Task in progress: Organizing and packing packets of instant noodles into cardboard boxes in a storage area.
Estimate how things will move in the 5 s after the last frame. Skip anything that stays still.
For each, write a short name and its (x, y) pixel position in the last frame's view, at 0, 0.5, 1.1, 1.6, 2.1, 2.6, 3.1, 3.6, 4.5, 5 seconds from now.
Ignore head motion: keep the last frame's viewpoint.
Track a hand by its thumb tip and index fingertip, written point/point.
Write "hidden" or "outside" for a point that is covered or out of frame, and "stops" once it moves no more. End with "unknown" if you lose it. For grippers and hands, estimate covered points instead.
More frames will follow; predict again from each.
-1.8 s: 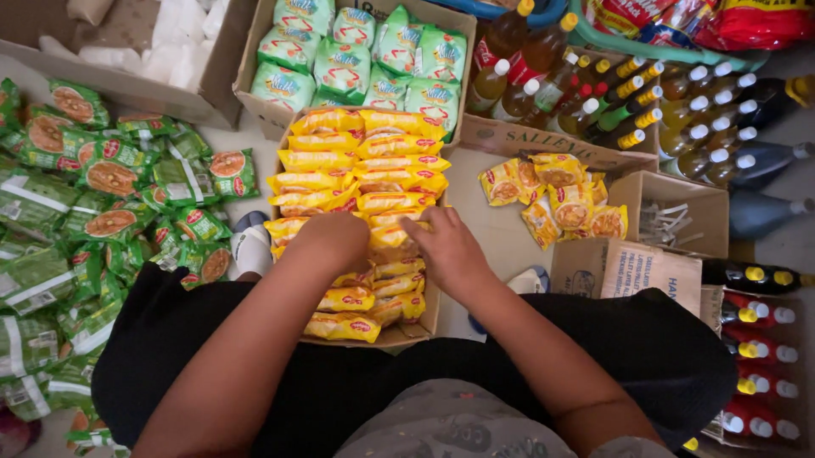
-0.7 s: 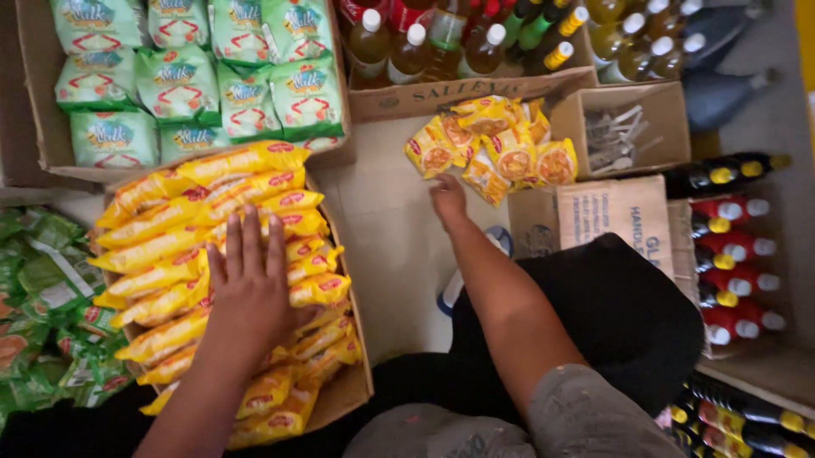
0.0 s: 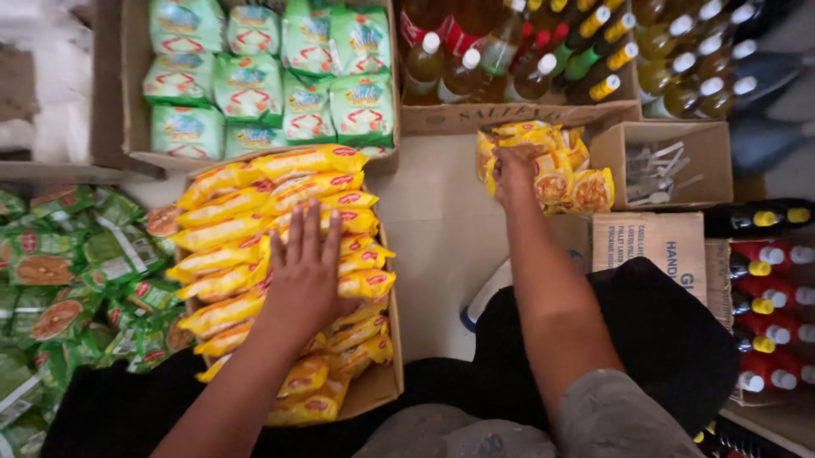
yellow instant noodle packet: (494, 159) (438, 204) (364, 379) (353, 325) (361, 321) (370, 325) stops
yellow instant noodle packet: (553, 182) (553, 182) (553, 182) (553, 182) (553, 182) (553, 182) (553, 182) (539, 157) (453, 269) (364, 418)
left hand: (361, 305)/(334, 211) (385, 295)/(337, 231) (369, 359)/(364, 320) (341, 339)/(341, 321) (339, 322)/(342, 270) (338, 327)/(334, 267) (341, 254)/(284, 208) (344, 243)/(286, 199) (353, 356)/(344, 317) (312, 394)/(313, 388)
right hand: (498, 147)/(504, 146) (529, 202)/(491, 164) (391, 356)/(385, 334) (382, 336)/(373, 325) (374, 339)/(369, 307) (365, 326)/(356, 255) (499, 189)/(513, 179) (526, 183)/(542, 175) (477, 249)/(467, 216) (405, 395)/(394, 370)

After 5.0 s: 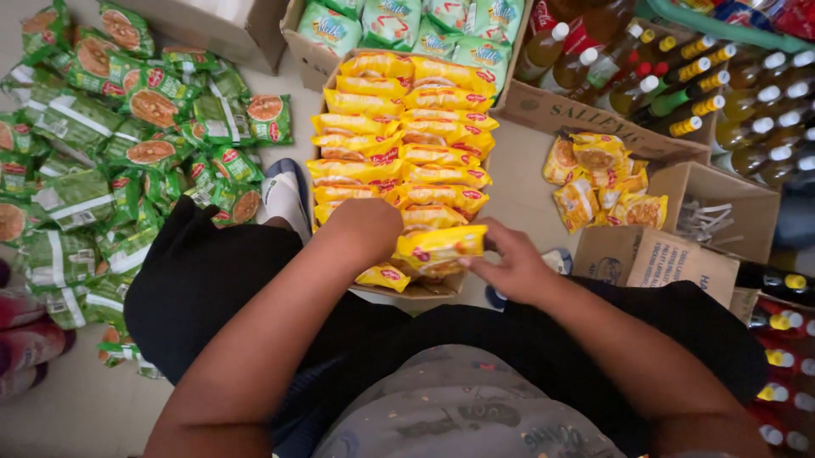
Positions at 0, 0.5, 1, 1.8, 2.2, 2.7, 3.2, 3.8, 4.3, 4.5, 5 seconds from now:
yellow instant noodle packet: (441, 248) (424, 246) (427, 242) (452, 241) stops
yellow instant noodle packet: (576, 204) (576, 204) (576, 204) (576, 204) (576, 204) (598, 198) (615, 113) (468, 215) (430, 268) (418, 269) hidden
left hand: (383, 238)/(381, 238) (382, 240)/(379, 241) (417, 229)/(433, 186) (430, 227)/(444, 179) (431, 220)/(440, 176) (437, 224)/(448, 176) (455, 256)/(459, 169) (457, 247)/(444, 202) (401, 270)/(398, 260) (397, 252)/(394, 253) (404, 252)/(397, 251)
right hand: (466, 262)/(465, 238) (451, 258)/(442, 237) (440, 258)/(436, 227) (537, 188)/(538, 187) (566, 237)/(561, 242) (582, 213)/(587, 225) (646, 130)/(634, 129) (525, 195)/(522, 184) (460, 288)/(451, 254) (455, 285)/(441, 260) (429, 270)/(427, 257)

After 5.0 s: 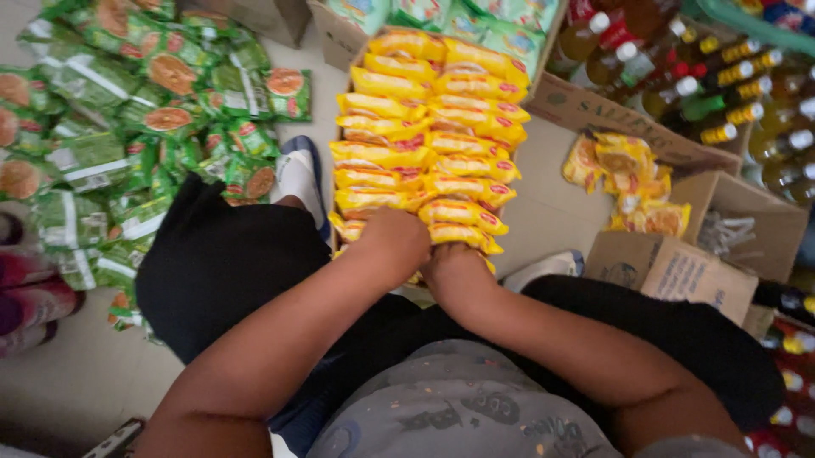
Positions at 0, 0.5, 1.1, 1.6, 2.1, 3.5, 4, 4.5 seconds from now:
yellow instant noodle packet: (660, 220) (660, 220) hidden hidden hidden (619, 191) (508, 120) (466, 192)
left hand: (415, 248)/(407, 247) (422, 246)/(416, 242) (432, 241)/(430, 232) (500, 228)/(499, 167) (490, 280)/(484, 220) (485, 244)/(487, 178) (480, 169)/(468, 124) (434, 208)/(442, 169)
right hand: (437, 268)/(436, 254) (425, 274)/(427, 257) (430, 275)/(431, 259) (513, 216)/(514, 210) (555, 229)/(555, 233) (630, 200)/(645, 191) (534, 151)/(561, 97) (486, 215)/(496, 174)

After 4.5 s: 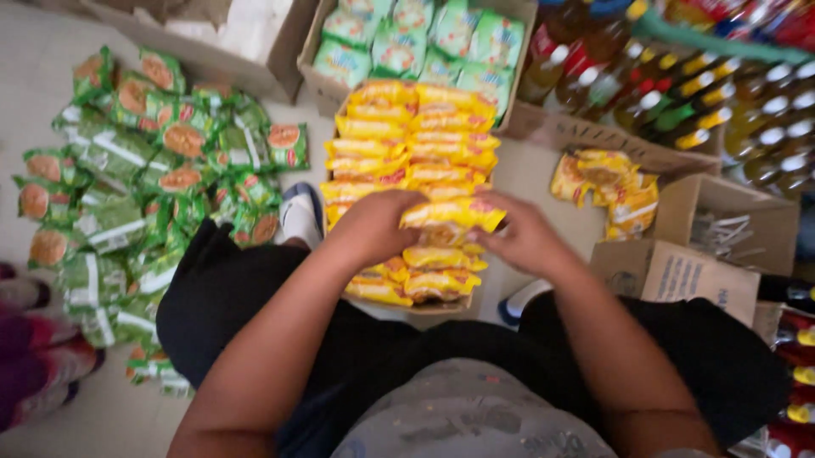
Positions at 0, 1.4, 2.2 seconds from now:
yellow instant noodle packet: (451, 216) (470, 89) (473, 93)
left hand: (420, 234)/(424, 198) (406, 136)/(410, 126) (402, 134)/(406, 130)
right hand: (471, 236)/(475, 197) (440, 122)/(450, 85) (605, 181)/(611, 179)

